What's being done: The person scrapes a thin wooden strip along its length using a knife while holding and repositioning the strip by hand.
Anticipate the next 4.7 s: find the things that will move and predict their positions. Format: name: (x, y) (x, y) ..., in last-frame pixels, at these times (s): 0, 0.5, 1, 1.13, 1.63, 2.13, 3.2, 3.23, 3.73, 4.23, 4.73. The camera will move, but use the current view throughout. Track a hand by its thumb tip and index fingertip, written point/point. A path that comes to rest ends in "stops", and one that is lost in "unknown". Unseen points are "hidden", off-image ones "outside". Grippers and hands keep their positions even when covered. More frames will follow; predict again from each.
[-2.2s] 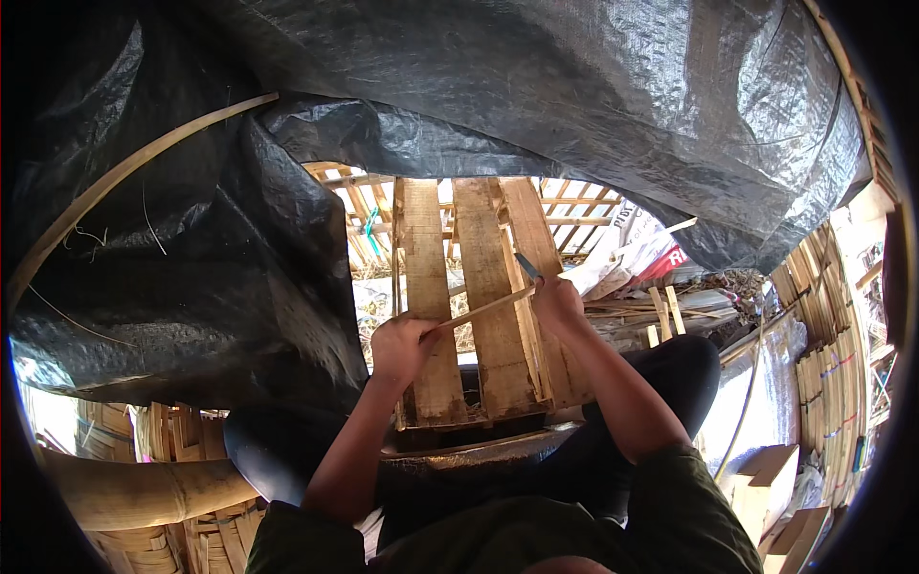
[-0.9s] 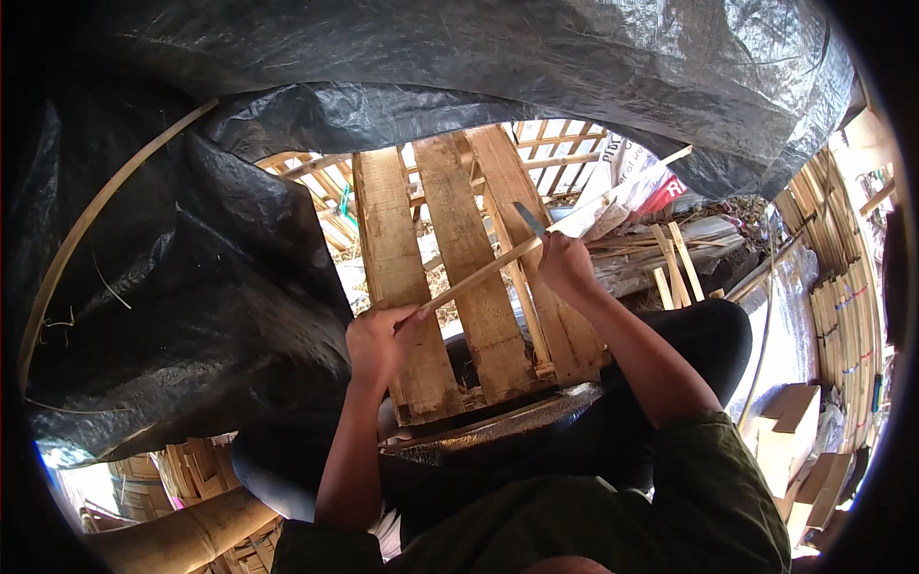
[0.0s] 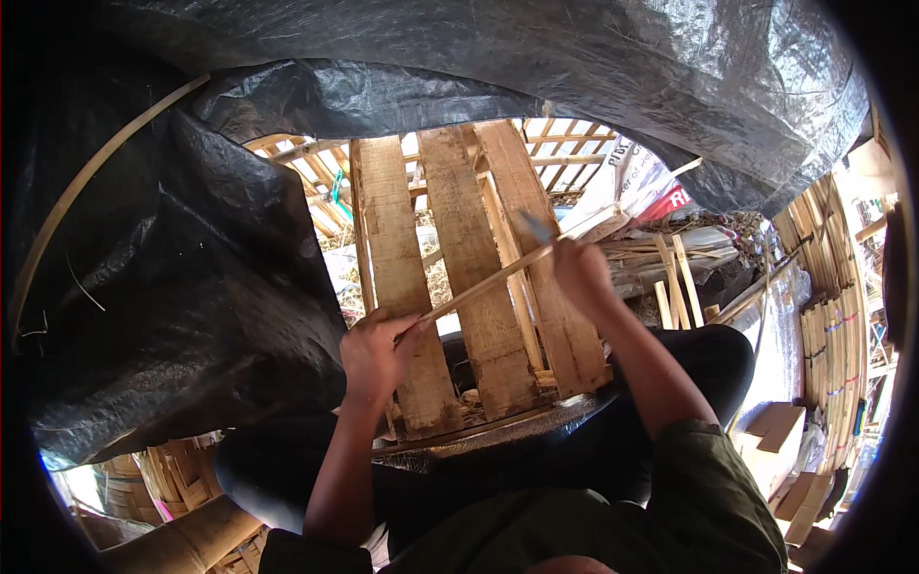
knife: (546, 237) (578, 222) (523, 250) (531, 246) (573, 229) (506, 257) (503, 264) (497, 267) (492, 276) (494, 265) (506, 255)
right hand: (566, 264)/(569, 245) (582, 228)/(589, 242) (541, 271)/(550, 268) (544, 248)/(556, 262) (568, 239)/(579, 252) (523, 265)/(533, 272) (516, 284)/(530, 281) (516, 283)/(529, 281) (520, 285)/(528, 274) (524, 283)/(528, 269) (526, 256)/(540, 274)

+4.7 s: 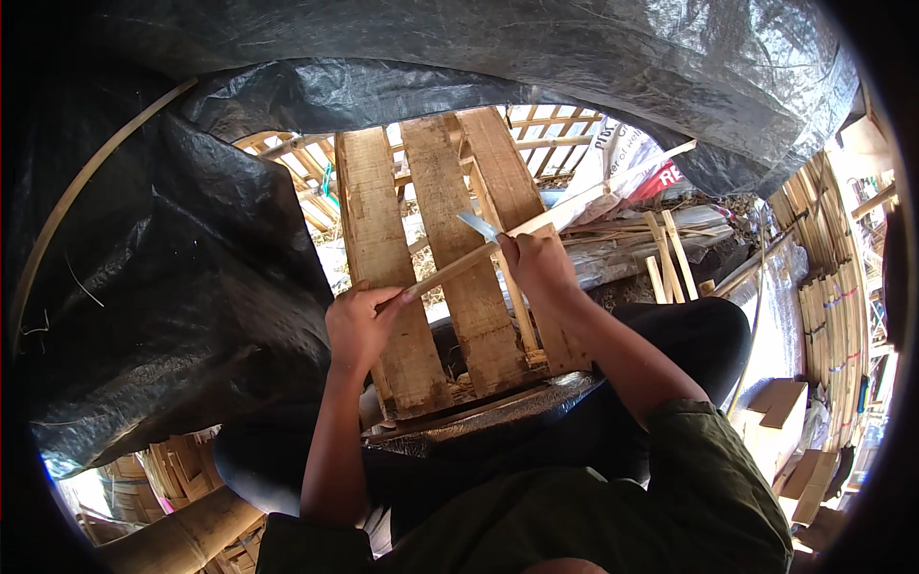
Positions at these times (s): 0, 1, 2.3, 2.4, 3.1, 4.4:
thin wooden strip: (543, 220) (545, 222) (551, 232) (553, 233) (529, 249) (482, 251)
knife: (492, 235) (600, 191) (548, 217) (539, 209) (521, 220) (485, 201)
left hand: (408, 295)/(398, 288) (409, 292)/(398, 283) (423, 297)/(411, 294) (426, 302)/(413, 297) (408, 354)/(405, 322) (372, 318)/(383, 316)
right hand: (513, 235)/(528, 252) (602, 196)/(602, 210) (554, 226)/(561, 247) (550, 220)/(554, 234) (524, 217)/(536, 232) (491, 202)/(502, 213)

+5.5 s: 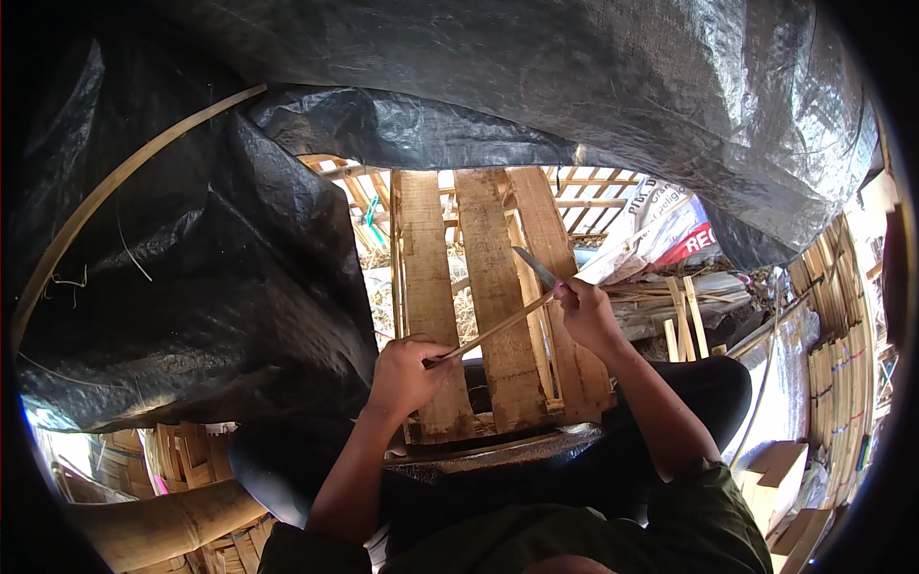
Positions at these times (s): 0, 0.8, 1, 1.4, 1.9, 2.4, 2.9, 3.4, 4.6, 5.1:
knife: (547, 277) (568, 282) (570, 283) (569, 284) (569, 278) (560, 286) (565, 281) (521, 308) (561, 283) (564, 279)
right hand: (561, 287)/(564, 295) (575, 290)/(578, 299) (576, 290)/(581, 299) (574, 291)/(579, 299) (572, 285)/(576, 298) (565, 290)/(575, 301) (571, 287)/(572, 300) (534, 312)/(538, 326) (566, 291)/(572, 304) (568, 286)/(572, 299)

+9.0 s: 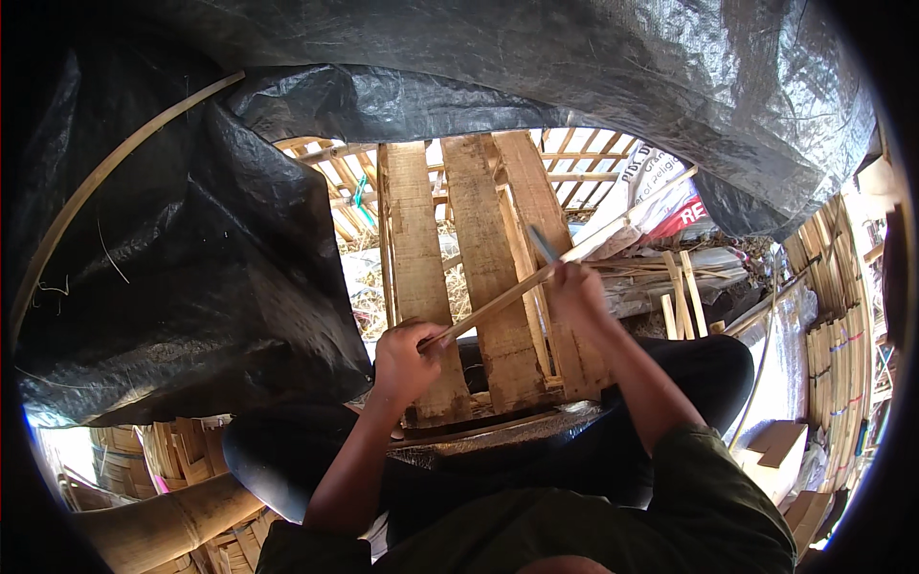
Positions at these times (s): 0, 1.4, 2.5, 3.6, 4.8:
knife: (551, 255) (564, 260) (503, 287) (565, 253) (523, 273)
right hand: (554, 263)/(556, 279) (563, 268)/(569, 279) (520, 293)/(525, 304) (573, 259)/(579, 273) (537, 278)/(542, 291)

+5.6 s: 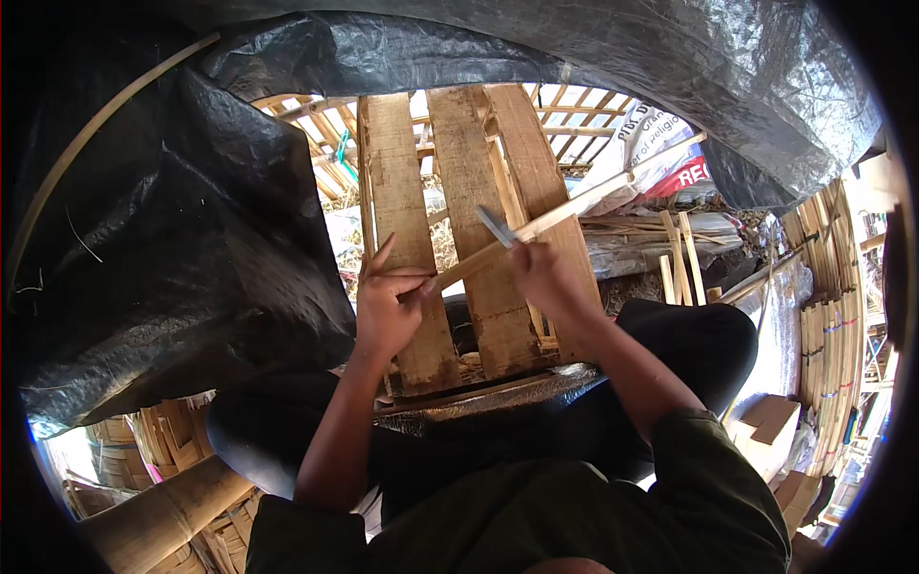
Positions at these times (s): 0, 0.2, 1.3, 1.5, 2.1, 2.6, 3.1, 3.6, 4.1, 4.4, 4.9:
thin wooden strip: (557, 215) (558, 212) (572, 211) (578, 209) (567, 220) (575, 215) stops
knife: (507, 237) (559, 207) (567, 204) (568, 203) (551, 215) (530, 230) (542, 223) (573, 205) (564, 209) (526, 234) (531, 230)
left hand: (429, 284)/(435, 278) (427, 285)/(432, 279) (442, 293)/(445, 289) (449, 295)/(453, 290) stops
right hand: (526, 242)/(535, 261) (553, 215)/(563, 236) (575, 210)/(582, 227) (573, 210)/(580, 226) (563, 215)/(570, 233) (546, 229)/(550, 249) (546, 227)/(551, 243) (569, 218)/(576, 229) (559, 218)/(564, 242) (534, 245)/(545, 258) (534, 244)/(543, 263)

